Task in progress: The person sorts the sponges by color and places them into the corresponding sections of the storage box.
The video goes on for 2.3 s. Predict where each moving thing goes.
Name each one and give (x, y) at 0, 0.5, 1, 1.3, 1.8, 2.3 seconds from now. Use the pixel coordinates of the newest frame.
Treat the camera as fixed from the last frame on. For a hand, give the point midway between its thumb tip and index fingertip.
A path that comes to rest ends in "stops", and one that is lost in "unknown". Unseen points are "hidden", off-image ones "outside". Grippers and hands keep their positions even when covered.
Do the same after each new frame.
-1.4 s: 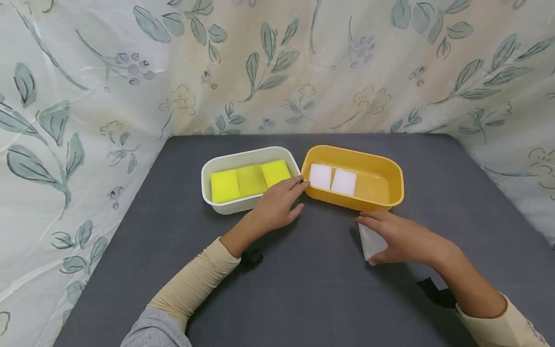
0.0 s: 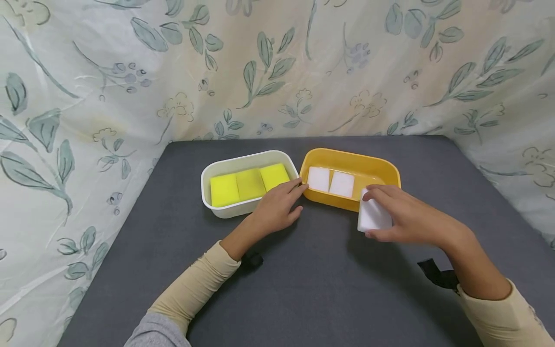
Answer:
white rectangular sponge: (375, 212) (373, 212) (374, 208) (373, 203) (373, 197) (370, 196)
right hand: (367, 219) (366, 219) (366, 216) (366, 209) (367, 203) (369, 198)

